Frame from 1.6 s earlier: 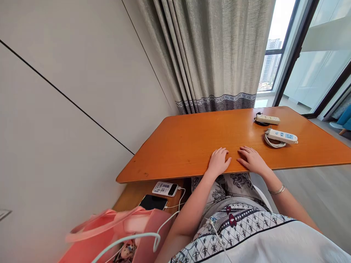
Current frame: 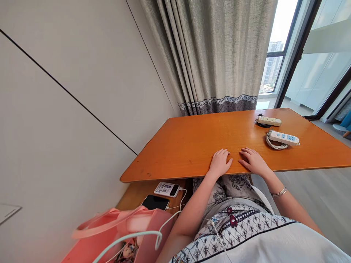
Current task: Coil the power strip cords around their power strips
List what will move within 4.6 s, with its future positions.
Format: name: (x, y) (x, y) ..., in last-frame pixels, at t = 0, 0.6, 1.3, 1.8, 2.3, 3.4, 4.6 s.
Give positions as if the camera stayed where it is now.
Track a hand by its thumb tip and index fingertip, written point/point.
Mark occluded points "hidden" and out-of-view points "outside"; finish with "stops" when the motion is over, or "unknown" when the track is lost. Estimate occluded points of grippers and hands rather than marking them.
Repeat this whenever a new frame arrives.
white power strip with blue sockets and white cord: (284, 138) (284, 138) (279, 136) (261, 140) (254, 143) (291, 130) (302, 126)
left hand: (231, 159)/(231, 154) (231, 159)/(231, 154) (231, 159)/(231, 155) (236, 157)/(235, 148) (220, 147)/(221, 145) (145, 138)/(143, 133) (204, 134)/(210, 129)
right hand: (239, 160)/(238, 153) (239, 160)/(238, 153) (279, 141)/(281, 131) (256, 142)/(263, 142) (251, 139)/(248, 145) (289, 137)/(294, 129) (304, 127)/(302, 125)

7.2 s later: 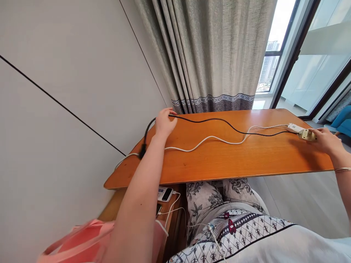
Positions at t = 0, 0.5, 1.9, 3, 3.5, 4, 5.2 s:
white power strip with blue sockets and white cord: (296, 129) (296, 129) (298, 126) (242, 141) (241, 141) (222, 140) (218, 141)
cream-yellow power strip with black cord: (309, 135) (303, 135) (312, 135) (261, 159) (253, 162) (218, 162) (219, 155)
left hand: (175, 119)/(177, 116) (188, 135)/(189, 135) (202, 137)/(205, 137) (226, 127)/(230, 125) (238, 147)/(235, 145) (217, 135)/(214, 137) (207, 121)/(209, 129)
right hand: (305, 140)/(306, 131) (304, 137)/(301, 134) (243, 124)/(245, 126) (232, 24)/(238, 28) (262, 31)/(264, 24) (288, 49)/(288, 49) (276, 112)/(275, 120)

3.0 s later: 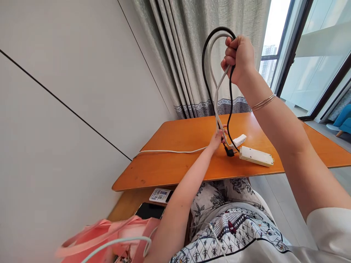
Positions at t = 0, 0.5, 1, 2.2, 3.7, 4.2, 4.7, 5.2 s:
white power strip with blue sockets and white cord: (239, 141) (238, 140) (221, 141) (218, 142) hidden hidden hidden hidden
cream-yellow power strip with black cord: (256, 156) (249, 159) (217, 161) (219, 156) (228, 164) (229, 164) (225, 166) (225, 166)
left hand: (225, 128)/(228, 126) (236, 147)/(234, 145) (216, 136)/(214, 138) (207, 123)/(209, 131) (202, 123)/(224, 140) (231, 139)/(226, 139) (226, 142)/(223, 142) (228, 141)/(225, 141)
right hand: (223, 40)/(229, 41) (251, 42)/(252, 37) (277, 56)/(276, 56) (272, 113)/(272, 120) (218, 128)/(216, 133) (222, 119)/(219, 117) (226, 139)/(220, 129) (228, 134)/(230, 124)

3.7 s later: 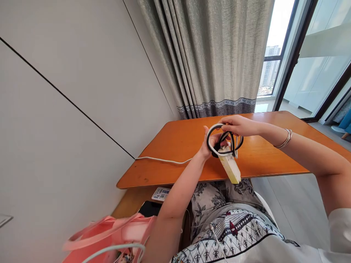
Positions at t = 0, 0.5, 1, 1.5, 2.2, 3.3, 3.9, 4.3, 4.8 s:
left hand: (204, 123)/(226, 140) (234, 140)/(228, 139) (228, 142)/(225, 142) (230, 141)/(227, 141) (232, 139)/(224, 127) (232, 131)/(232, 138) (228, 133)/(228, 133) (233, 156)/(229, 125) (229, 144)/(234, 126)
right hand: (221, 128)/(219, 133) (224, 119)/(221, 117) (228, 139)/(222, 129) (230, 134)/(232, 124) (233, 132)/(234, 123) (233, 131)/(228, 120) (233, 134)/(233, 132) (232, 133)/(236, 134) (234, 133)/(238, 135)

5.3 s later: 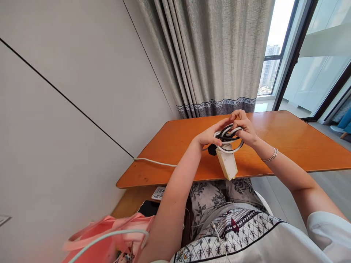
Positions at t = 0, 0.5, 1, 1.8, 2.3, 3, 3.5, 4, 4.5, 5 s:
white power strip with blue sockets and white cord: hidden hidden hidden hidden hidden (242, 154) (237, 147) (235, 135) hidden hidden
cream-yellow power strip with black cord: (227, 161) (228, 165) (228, 170) (228, 168) (230, 149) (222, 159) (221, 154) (223, 137) (222, 149) (215, 147)
left hand: (221, 148)/(235, 121) (236, 150)/(240, 135) (237, 149)/(238, 138) (240, 142)/(240, 135) (205, 155)/(205, 143) (213, 111)/(217, 109) (226, 113)/(223, 102) (222, 135)/(221, 123) unknown
right hand: (233, 133)/(237, 134) (235, 134)/(236, 135) (227, 132)/(236, 133) (215, 125)/(229, 127) (234, 113)/(237, 104) (224, 126)/(221, 125) (226, 117)/(225, 117) (241, 100)/(245, 98) (239, 103)/(244, 105) (232, 117)/(234, 119)

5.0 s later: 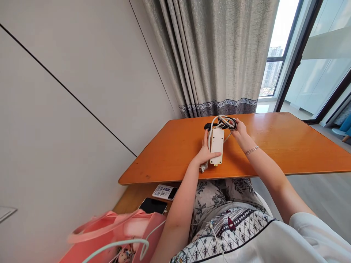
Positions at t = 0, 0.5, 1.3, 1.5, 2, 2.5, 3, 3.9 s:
cream-yellow power strip with black cord: (217, 146) (203, 146) (169, 138) stops
right hand: (233, 117)/(236, 119) (217, 131)/(219, 129) (220, 143)/(222, 141) (220, 144)/(220, 143) (221, 142)/(219, 142) (226, 144)/(227, 139) stops

